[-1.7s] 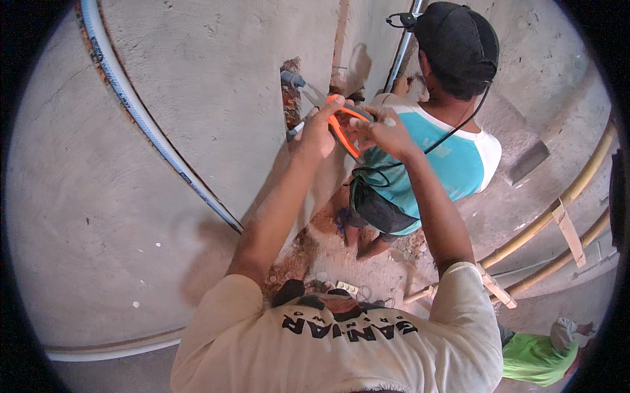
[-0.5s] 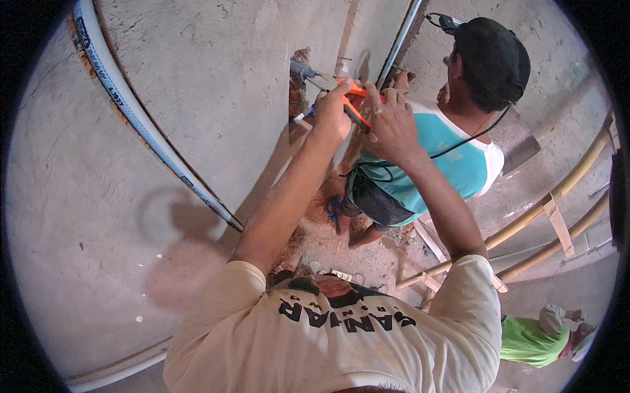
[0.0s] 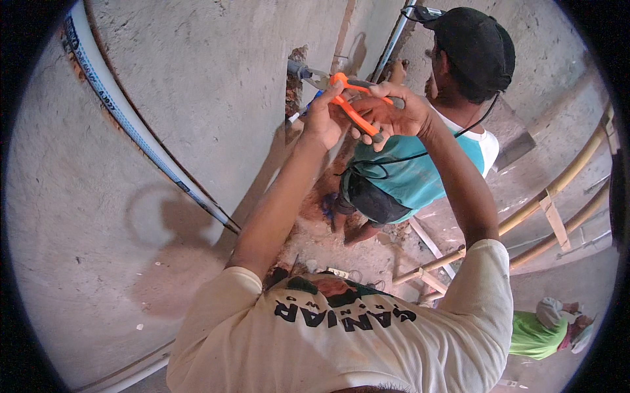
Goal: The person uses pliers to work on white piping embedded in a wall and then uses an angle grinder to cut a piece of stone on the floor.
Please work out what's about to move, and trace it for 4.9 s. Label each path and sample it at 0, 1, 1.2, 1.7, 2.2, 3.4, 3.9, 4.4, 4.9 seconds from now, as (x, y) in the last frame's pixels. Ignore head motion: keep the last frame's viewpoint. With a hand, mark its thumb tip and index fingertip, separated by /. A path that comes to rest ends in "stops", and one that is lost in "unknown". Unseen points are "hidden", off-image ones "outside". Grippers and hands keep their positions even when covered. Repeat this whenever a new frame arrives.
right hand: (375, 91)/(349, 115) (382, 81)/(367, 98) (381, 80)/(364, 97) (368, 115)/(377, 86) (370, 105)/(374, 80) (368, 109)/(366, 97) (366, 113)/(370, 110) (371, 121)/(371, 99) (374, 124)/(371, 93)

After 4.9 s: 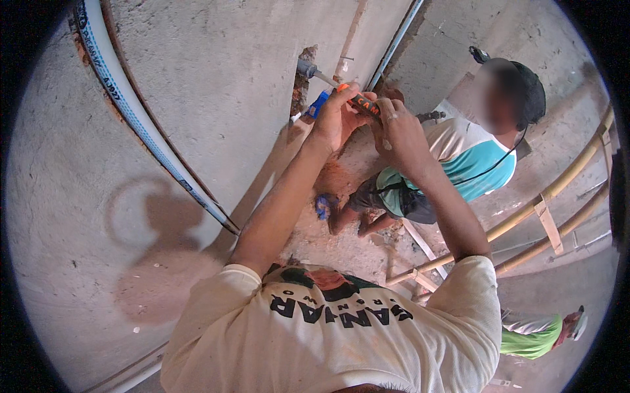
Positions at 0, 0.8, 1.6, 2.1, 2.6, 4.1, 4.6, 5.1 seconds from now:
orange-handled pliers: (351, 96) (355, 94) (355, 93) (353, 97) (351, 97) (333, 151) (332, 244) (349, 287)
left hand: (353, 87)/(359, 87) (356, 89)/(358, 83) (358, 87)/(362, 84) (356, 84)/(356, 89) (349, 80)/(356, 82) (346, 140)/(343, 140) (312, 239)/(308, 239) (268, 269)/(263, 268)
right hand: (381, 127)/(380, 96) (379, 124)/(380, 105) (382, 119)/(383, 97) (377, 116)/(362, 118) (369, 137)/(379, 90) (340, 190)/(342, 157) (332, 261)/(331, 254) (343, 294)/(345, 293)

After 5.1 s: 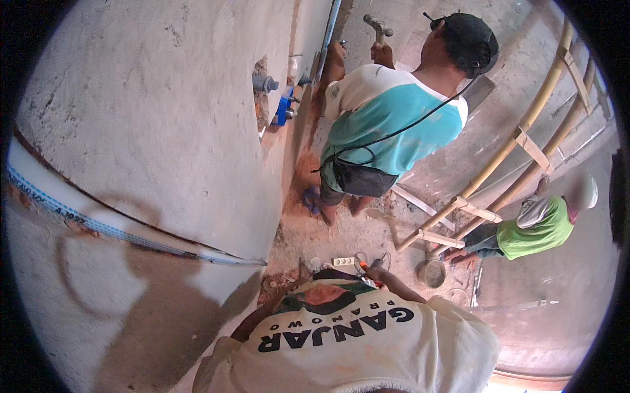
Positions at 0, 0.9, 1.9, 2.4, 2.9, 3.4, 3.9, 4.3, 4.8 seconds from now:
orange-handled pliers: (365, 269) (375, 252) (380, 260) (370, 245) (349, 217) (338, 171) (339, 162) (334, 151) (327, 109)
left hand: (285, 285)/(280, 285) (277, 296)/(272, 297) (309, 270)/(305, 270) (300, 267)/(299, 265) (324, 220)/(327, 219) (312, 163)/(310, 161) (322, 145)/(326, 149) (322, 130)/(327, 133) (322, 98)/(325, 100)
right hand: (362, 278)/(364, 276) (373, 258)/(377, 258) (378, 262)/(380, 264) (372, 251)/(374, 254) (360, 231)/(353, 223) (349, 194)/(341, 177) (347, 181)/(342, 167) (335, 169)/(332, 161) (336, 127)/(336, 110)

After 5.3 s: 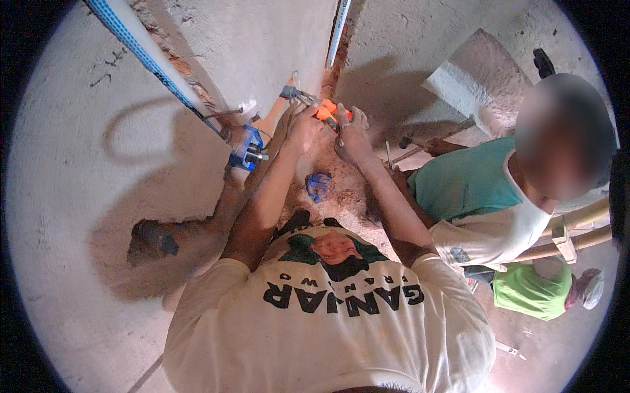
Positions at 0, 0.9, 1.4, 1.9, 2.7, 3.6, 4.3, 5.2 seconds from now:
left hand: (320, 108)/(320, 102) (317, 101)/(324, 99) (315, 89)/(318, 91) (317, 92)/(328, 92) (324, 92)/(326, 92) (322, 93)/(326, 96) (323, 91)/(332, 95) (325, 88)/(329, 88)
right hand: (344, 136)/(344, 106) (346, 118)/(342, 119) (346, 122)/(345, 88) (351, 103)/(339, 112) (350, 122)/(344, 82) (349, 114)/(348, 97) (349, 102)/(352, 98) (345, 97)/(348, 91)

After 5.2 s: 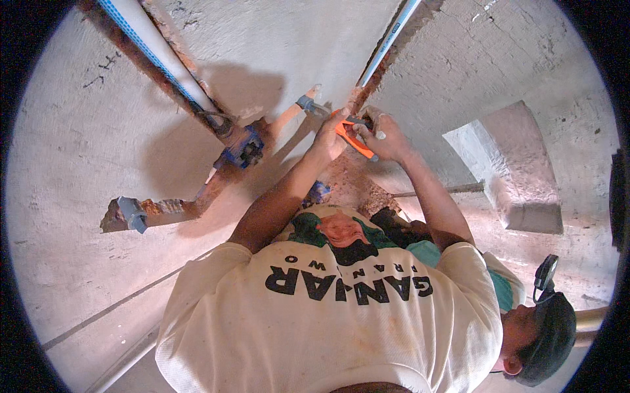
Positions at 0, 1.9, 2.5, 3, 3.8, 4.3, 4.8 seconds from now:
orange-handled pliers: (344, 128) (336, 130) (340, 127) (340, 126) (338, 129) (338, 144) (310, 201)
left hand: (344, 110)/(348, 110) (340, 115)/(347, 118) (341, 112)/(348, 112) (341, 111)/(346, 112) (335, 107)/(340, 116) (337, 126)/(340, 132) (305, 197)/(305, 202)
right hand: (360, 126)/(365, 121) (357, 152)/(355, 138) (357, 146)/(364, 118) (365, 143)/(363, 116) (349, 155)/(345, 143) (347, 162)/(341, 157) (321, 211)/(317, 203)

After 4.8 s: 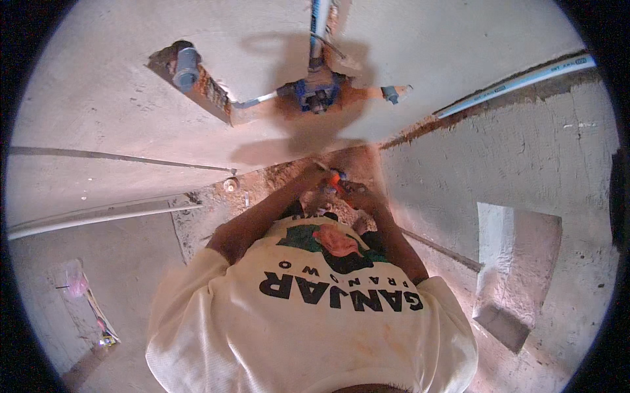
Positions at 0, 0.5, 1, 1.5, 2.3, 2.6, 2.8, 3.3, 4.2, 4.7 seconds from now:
orange-handled pliers: (334, 180) (316, 176) (288, 193) (249, 174) (192, 240) (175, 296) (144, 316) (92, 313) (88, 303) (86, 298)
left hand: (332, 174)/(328, 179) (289, 156)/(288, 159) (251, 206)/(249, 202) (225, 265)/(228, 268) (246, 297)/(250, 296) (241, 321)/(246, 319) (250, 325)/(253, 322) (248, 337)/(251, 335) (232, 350)/(236, 348) (254, 362)/(259, 359)
right hand: (338, 194)/(338, 185) (315, 189)/(316, 181) (287, 205)/(291, 202) (253, 181)/(258, 181) (195, 243)/(200, 239) (177, 297)/(179, 293) (146, 316)/(146, 309) (96, 312)/(87, 309) (87, 300)/(81, 296) (84, 299)/(85, 297)

